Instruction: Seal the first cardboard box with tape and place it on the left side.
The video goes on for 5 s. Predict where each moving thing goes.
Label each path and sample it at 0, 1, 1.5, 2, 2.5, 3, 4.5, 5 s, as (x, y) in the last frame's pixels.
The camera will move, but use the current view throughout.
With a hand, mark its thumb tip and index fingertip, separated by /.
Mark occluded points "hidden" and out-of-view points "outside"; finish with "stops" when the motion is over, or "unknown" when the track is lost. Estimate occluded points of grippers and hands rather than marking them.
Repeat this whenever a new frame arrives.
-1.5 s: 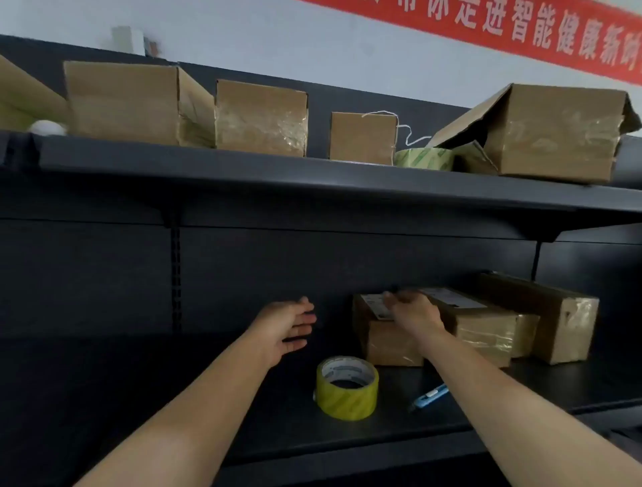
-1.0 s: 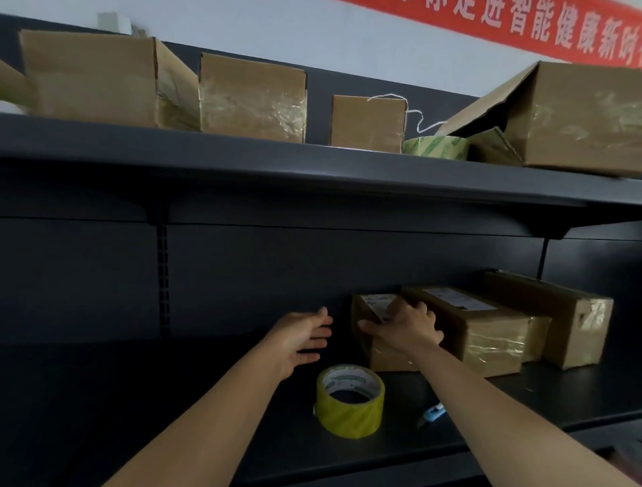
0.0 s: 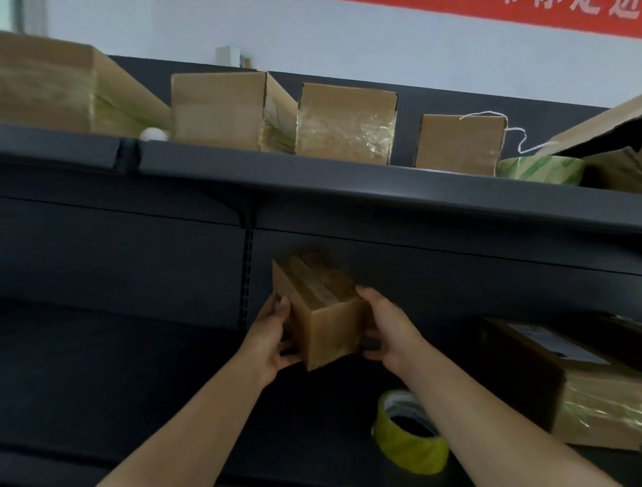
small cardboard box: (318, 311) (242, 304) (276, 350) (260, 356) (260, 364) (264, 364) (271, 365) (271, 365)
yellow tape roll: (411, 432) (411, 432) (411, 432) (411, 432) (411, 432) (411, 432) (307, 304) (292, 280)
left hand: (289, 298)/(289, 292) (217, 286)/(226, 278) (250, 312)/(259, 297) (236, 317)/(240, 314) (245, 332)/(232, 331) (251, 323)/(242, 323) (272, 282)/(281, 288) (268, 286)/(276, 292)
right hand: (355, 289)/(358, 299) (261, 284)/(278, 300) (298, 299)/(310, 326) (294, 318)/(316, 321) (312, 330)/(318, 320) (398, 383)/(389, 376) (319, 266)/(322, 273) (282, 257)/(296, 274)

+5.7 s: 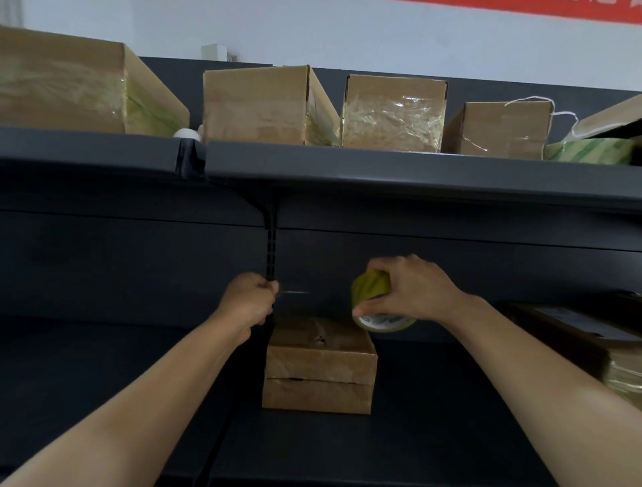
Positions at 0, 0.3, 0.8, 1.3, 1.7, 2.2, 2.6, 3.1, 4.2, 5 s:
yellow tape roll: (382, 300) (384, 301) (378, 300) (413, 327) (416, 341) (415, 355) (414, 362) (414, 368) (413, 369) (415, 361)
left hand: (276, 279)/(279, 286) (284, 286)/(286, 290) (278, 286)/(273, 293) (275, 300)/(270, 307) (269, 314)/(264, 318) (267, 329)/(263, 334) (266, 334)/(260, 340) (268, 339)/(263, 343) (275, 316)/(287, 302) (307, 350)/(323, 325)
right hand: (349, 311)/(367, 284) (355, 309)/(363, 273) (378, 289)/(373, 276) (405, 300)/(393, 292) (411, 313)/(387, 311) (407, 327)/(381, 323) (404, 332)/(380, 330) (406, 339)/(381, 337) (407, 343)/(378, 339) (418, 341)/(393, 337)

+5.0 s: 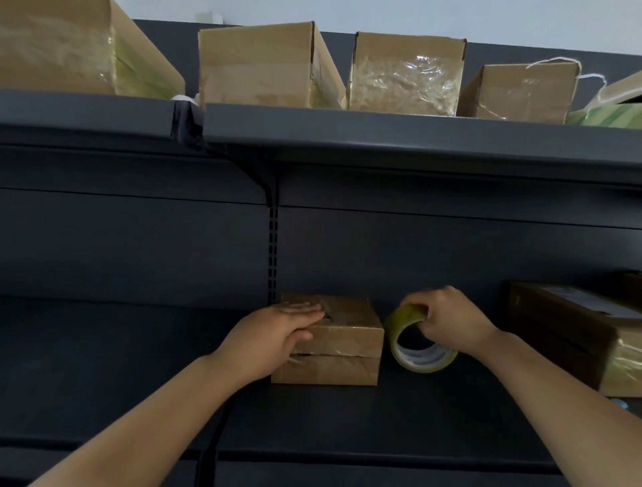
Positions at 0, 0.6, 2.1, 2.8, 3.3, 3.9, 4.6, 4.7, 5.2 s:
small cardboard box: (327, 340) (328, 339) (328, 334) (339, 345) (339, 330) (326, 335) (321, 335) stops
yellow tape roll: (421, 338) (424, 353) (415, 358) (424, 341) (397, 261) (398, 279) (396, 304) (392, 308) (389, 304)
left hand: (312, 328)/(327, 303) (314, 326)/(329, 299) (342, 334)/(312, 311) (398, 334)/(387, 287) (372, 295)/(350, 256) (331, 311)/(312, 264) (321, 316)/(313, 268) (323, 312)/(317, 265) (318, 303)/(365, 274)
right hand: (423, 319)/(398, 315) (407, 341)/(387, 318) (361, 342)/(364, 279) (425, 313)/(412, 300) (399, 238)/(402, 233) (385, 254)/(374, 239) (381, 281)/(369, 267) (377, 285)/(366, 271) (368, 279)/(358, 267)

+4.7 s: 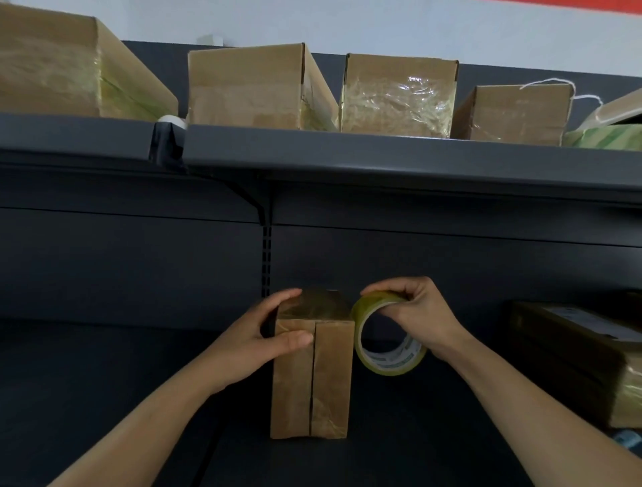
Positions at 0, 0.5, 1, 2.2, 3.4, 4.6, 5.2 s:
small cardboard box: (313, 365) (309, 363) (307, 359) (348, 364) (308, 370) (319, 364) (308, 366)
yellow tape roll: (389, 333) (386, 330) (382, 330) (352, 292) (421, 347) (403, 381) (398, 379)
left hand: (314, 341)/(309, 288) (310, 329)/(360, 298) (324, 318)/(310, 281) (354, 348)/(324, 286) (290, 385)/(262, 311) (340, 364)/(343, 314) (352, 377)/(352, 319)
right hand: (373, 308)/(361, 294) (364, 302)/(353, 290) (362, 303)/(350, 293) (357, 270)/(352, 271) (413, 326)/(389, 321) (387, 353)/(358, 338) (383, 352)/(352, 339)

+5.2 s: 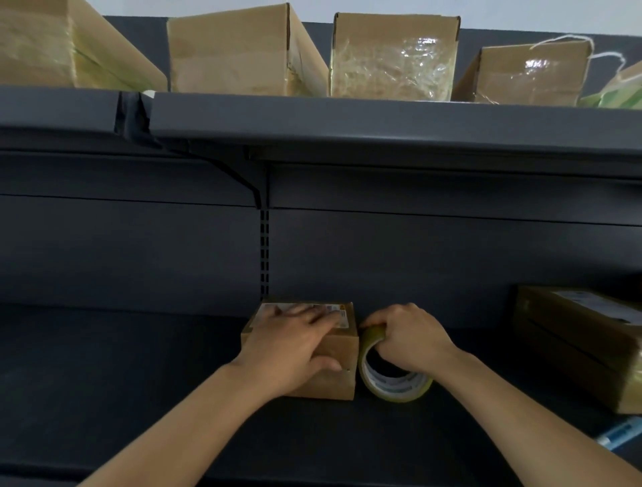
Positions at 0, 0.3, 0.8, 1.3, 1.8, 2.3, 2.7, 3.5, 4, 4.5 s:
small cardboard box: (303, 350) (301, 354) (316, 338) (307, 350) (306, 349) (308, 346) (302, 342) (306, 342) (306, 337) (297, 335)
yellow tape roll: (395, 363) (391, 347) (380, 261) (383, 277) (389, 294) (384, 298) (379, 300) (361, 283) (320, 258) (346, 316)
left hand: (347, 361)/(349, 303) (360, 363)/(352, 283) (349, 313)/(329, 248) (312, 332)/(290, 275) (307, 332)/(291, 274) (327, 321)/(330, 292) (327, 324)/(306, 300) (335, 308)/(327, 258) (293, 303)/(285, 270) (276, 302)/(271, 269)
right hand: (380, 337)/(350, 324) (376, 322)/(345, 313) (383, 243)/(382, 227) (381, 252)/(363, 236) (383, 267)/(367, 254) (378, 269)/(362, 258) (371, 269)/(359, 262) (360, 259)/(355, 231) (321, 232)/(316, 209) (324, 290)/(306, 278)

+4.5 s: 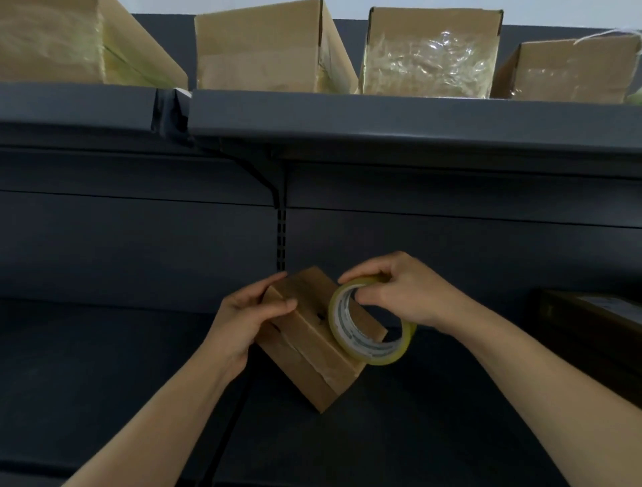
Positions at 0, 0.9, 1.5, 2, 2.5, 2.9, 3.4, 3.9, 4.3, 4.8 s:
small cardboard box: (319, 338) (352, 332) (350, 326) stops
yellow tape roll: (371, 320) (380, 383) (352, 400) (349, 399) (343, 388) (340, 387) (342, 388) (344, 390) (343, 391) (336, 389)
blue utility knife: hidden outside outside outside outside outside (476, 363) (405, 330) (397, 335) (398, 339)
left hand: (299, 304)/(291, 270) (342, 287)/(360, 268) (345, 310)/(355, 275) (311, 375)/(338, 339) (322, 358)/(334, 340) (318, 363)/(334, 340) (320, 364)/(337, 341) (322, 365)/(341, 340) stops
right hand: (348, 293)/(330, 280) (345, 346)/(344, 317) (316, 385)/(340, 322) (319, 383)/(341, 319) (485, 356)/(468, 357) outside/(638, 443) (476, 366)/(476, 374) (372, 307)/(380, 323) (369, 312)/(396, 336) (363, 318)/(400, 338)

